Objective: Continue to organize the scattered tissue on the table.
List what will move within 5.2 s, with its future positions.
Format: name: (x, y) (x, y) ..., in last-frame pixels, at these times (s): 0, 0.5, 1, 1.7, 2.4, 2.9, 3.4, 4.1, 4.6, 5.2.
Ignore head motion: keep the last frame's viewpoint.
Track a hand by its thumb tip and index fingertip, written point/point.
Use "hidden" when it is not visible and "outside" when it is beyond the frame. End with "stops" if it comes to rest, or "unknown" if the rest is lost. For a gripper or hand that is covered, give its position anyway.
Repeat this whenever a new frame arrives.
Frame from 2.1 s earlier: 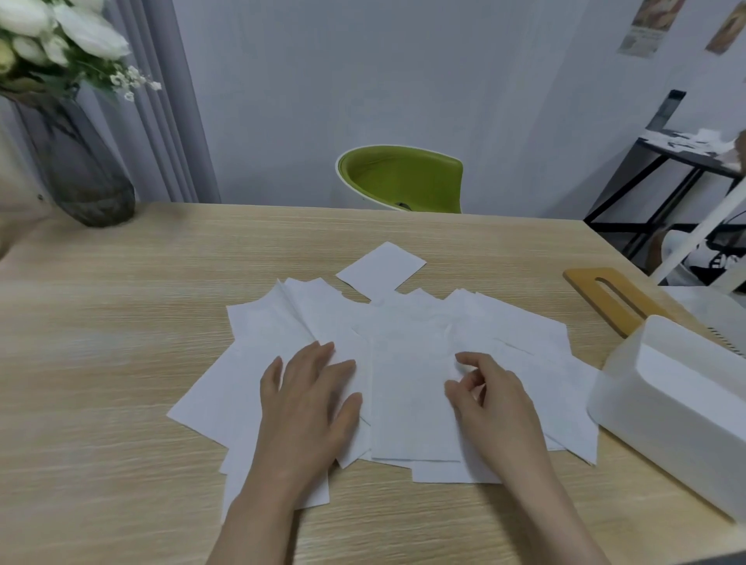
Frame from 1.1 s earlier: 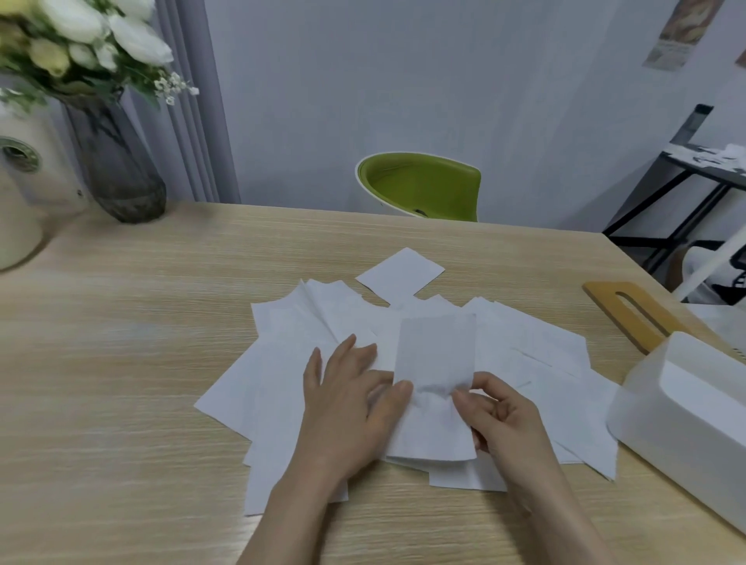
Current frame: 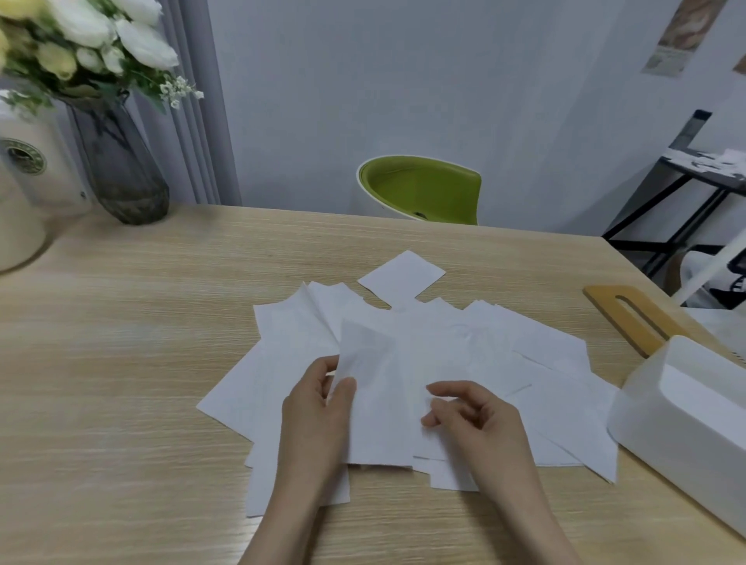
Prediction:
white folded tissue: (375, 394) (361, 392) (362, 393) (359, 390) (351, 396) (354, 395) hidden hidden hidden hidden
white folded tissue: (441, 375) (441, 375) (435, 392) (479, 375) (392, 396) (406, 388) (375, 390) (368, 390) (357, 389) (353, 389)
left hand: (350, 377)/(359, 366) (333, 379)/(338, 366) (335, 379)/(338, 365) (323, 375)/(339, 364) (335, 379)/(353, 368) (331, 381)/(353, 368) (337, 377)/(353, 361) (332, 374)/(348, 358) (321, 372)/(333, 350) (317, 374)/(331, 355)
right hand: (434, 402)/(427, 394) (444, 397)/(465, 367) (451, 399)/(456, 369) (485, 384)/(475, 373) (421, 388)/(429, 371) (431, 389)/(426, 398) (405, 388)/(397, 398) (399, 389)/(407, 369) (424, 371)/(428, 353) (442, 381)/(431, 380)

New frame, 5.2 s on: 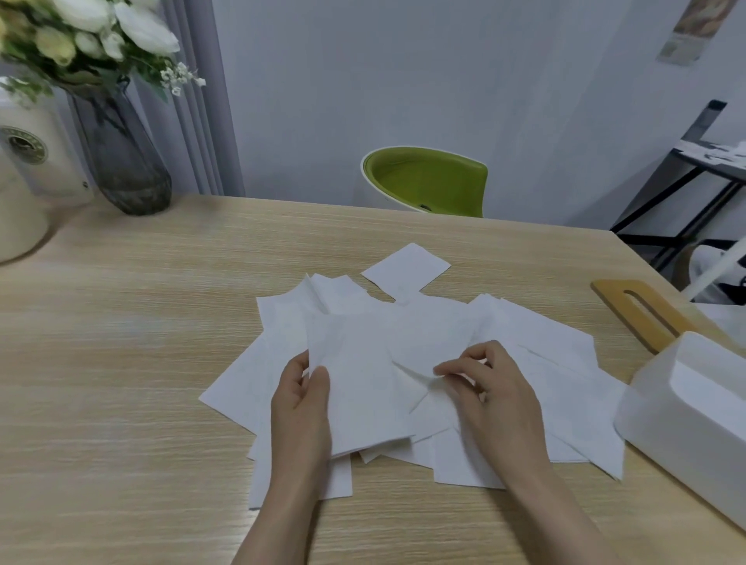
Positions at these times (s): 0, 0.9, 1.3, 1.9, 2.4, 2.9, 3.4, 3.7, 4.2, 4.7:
white folded tissue: (357, 383) (362, 385) (362, 383) (381, 390) hidden hidden hidden hidden hidden hidden
white folded tissue: (435, 335) (466, 356) (505, 344) (494, 362) (388, 388) (387, 390) (390, 398) (412, 416) (457, 396) (471, 391)
left hand: (320, 367)/(334, 348) (326, 368)/(337, 349) (328, 368)/(339, 349) (346, 377)/(357, 358) (347, 369)/(361, 356) (337, 354)/(363, 346) (364, 364)/(377, 347) (380, 359)/(385, 341) (392, 370)/(396, 331) (417, 369)/(409, 316)
right hand: (446, 376)/(435, 375) (512, 370)/(491, 363) (527, 345)/(525, 342) (517, 366)/(516, 367) (418, 378)/(409, 383) (418, 380)/(409, 382) (408, 380)/(428, 335) (442, 385)/(421, 351) (501, 384)/(504, 352) (504, 396)/(530, 345)

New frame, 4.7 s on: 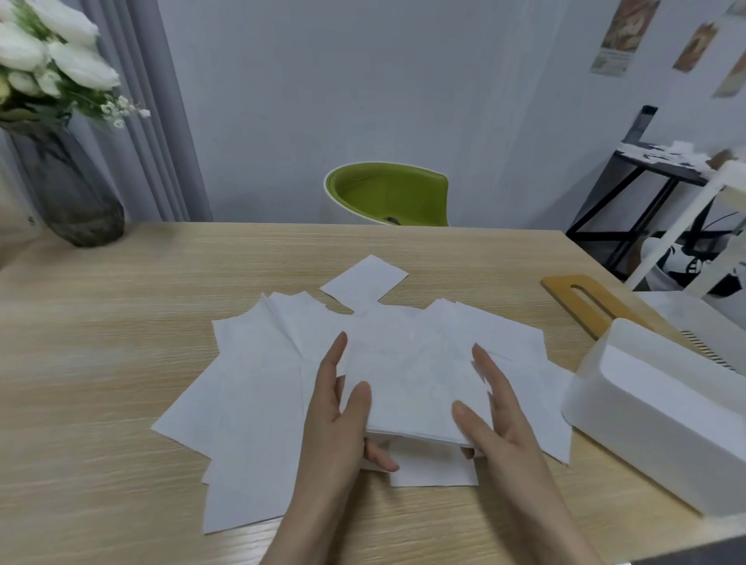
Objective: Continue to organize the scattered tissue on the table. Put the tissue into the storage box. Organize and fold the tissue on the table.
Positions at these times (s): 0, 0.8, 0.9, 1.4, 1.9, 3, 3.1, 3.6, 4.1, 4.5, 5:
white folded tissue: (415, 393) (489, 385) (508, 384) (647, 378) (682, 399) (683, 403) (681, 402) (660, 387) stops
left hand: (365, 377)/(354, 326) (447, 361)/(452, 338) (469, 364)/(479, 345) (596, 343)/(607, 330) (640, 363)/(646, 351) (689, 437)/(637, 416) (675, 438)/(636, 417) (637, 402)/(654, 362) (429, 407)/(432, 381) (390, 411)/(388, 383) (388, 413)/(387, 383)
right hand: (446, 394)/(469, 343) (532, 396)/(534, 373) (557, 392)/(559, 369) (703, 394)/(708, 376) (736, 422)/(725, 407) (707, 449)/(650, 401) (709, 451)/(647, 402) (693, 441)/(671, 398) (532, 436)/(524, 402) (457, 406)/(462, 371) (449, 394)/(458, 377)

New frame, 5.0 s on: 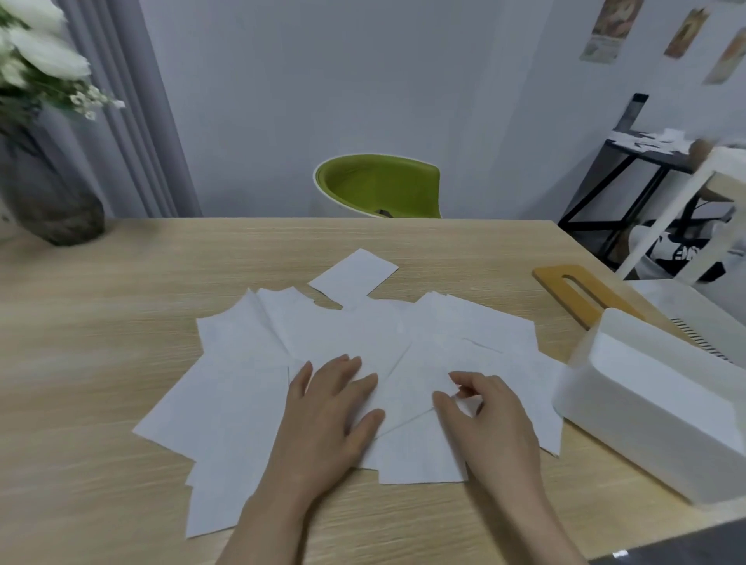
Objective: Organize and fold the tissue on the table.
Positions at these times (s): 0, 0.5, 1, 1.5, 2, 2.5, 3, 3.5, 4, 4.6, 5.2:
white folded tissue: (416, 387) (401, 383) (428, 407) (332, 387) (308, 389) (308, 390) (310, 390) (304, 389) (320, 402) hidden hidden
white folded tissue: hidden hidden hidden (342, 340) (342, 340) (342, 340) (342, 351) (361, 350) (393, 395) (291, 393) (276, 402)
left hand: (377, 409)/(377, 379) (375, 405)/(376, 370) (379, 395)/(385, 369) (307, 368)/(305, 388) (270, 375)/(280, 361) (270, 372)/(284, 361) (273, 370)/(286, 361) (268, 371)/(281, 364) (295, 382)/(299, 366) (274, 377)/(297, 363) (279, 376)/(296, 363)
right hand: (439, 389)/(448, 371) (411, 388)/(416, 413) (459, 381)/(445, 386) (396, 378)/(389, 368) (362, 378)/(347, 365) (354, 392)/(342, 366) (380, 373)/(351, 354) (417, 350)/(401, 349) (433, 376)/(434, 391) (360, 377)/(343, 377) (350, 382)/(339, 382)

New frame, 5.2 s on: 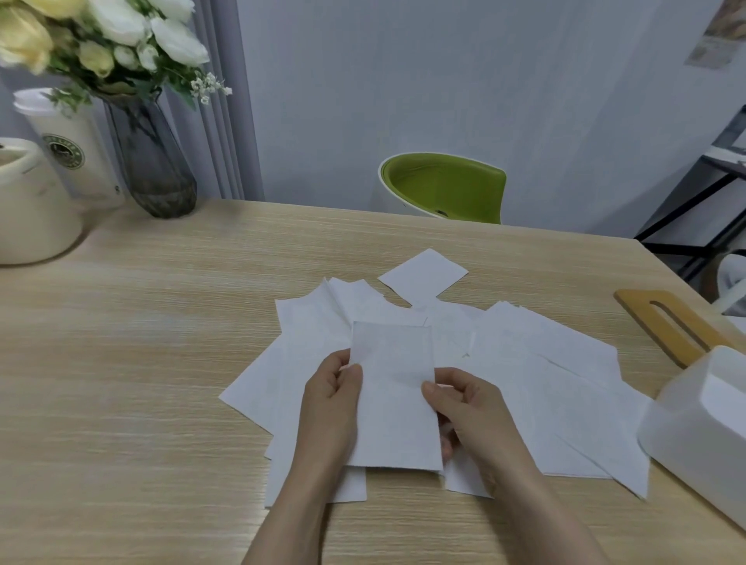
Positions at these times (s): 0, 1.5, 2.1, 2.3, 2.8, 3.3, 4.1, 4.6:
white folded tissue: (394, 396) (429, 406) (422, 404) (425, 406) (409, 399) hidden hidden hidden
white folded tissue: (465, 474) (465, 474) (500, 426) (508, 410) (531, 356) (416, 399) (404, 398) (406, 402)
left hand: (355, 367)/(373, 356) (370, 370)/(386, 365) (370, 368)/(384, 363) (373, 369)/(387, 364) (370, 370)/(385, 361) (369, 371)/(384, 364) (362, 362)/(381, 358) (371, 354)/(382, 351)
right hand: (425, 383)/(413, 381) (499, 411)/(520, 371) (507, 419)/(507, 426) (517, 402)/(510, 409) (557, 345)/(551, 350) (444, 384)/(441, 387) (431, 390)/(432, 396) (431, 392)/(434, 394)

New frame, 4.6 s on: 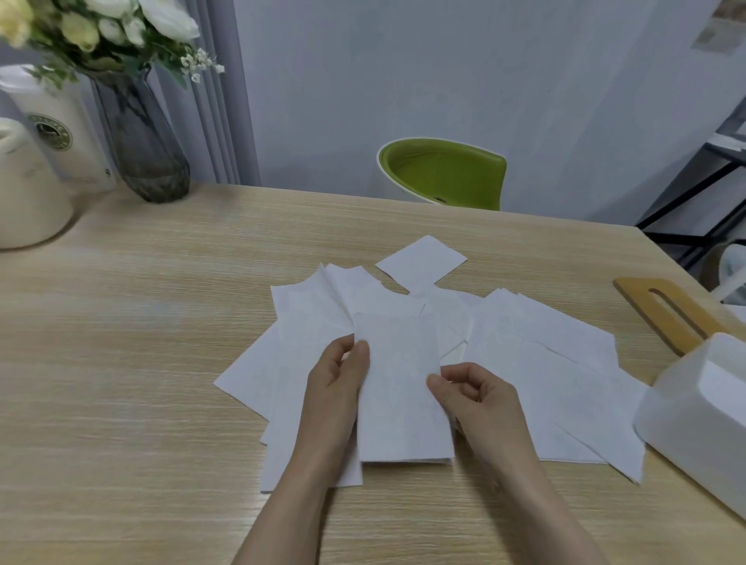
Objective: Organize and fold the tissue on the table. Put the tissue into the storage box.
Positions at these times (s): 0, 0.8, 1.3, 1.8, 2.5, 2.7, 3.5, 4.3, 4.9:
white folded tissue: (402, 387) (446, 430) (471, 386) (701, 392) outside outside outside outside outside
left hand: (368, 340)/(379, 337) (410, 368)/(416, 324) (422, 369)/(437, 338) (630, 369)/(649, 337) outside outside outside (706, 394)/(698, 384) (435, 394)/(445, 384)
right hand: (428, 378)/(430, 380) (457, 388)/(446, 365) (498, 389)/(494, 361) outside outside outside outside outside (523, 400)/(507, 390)

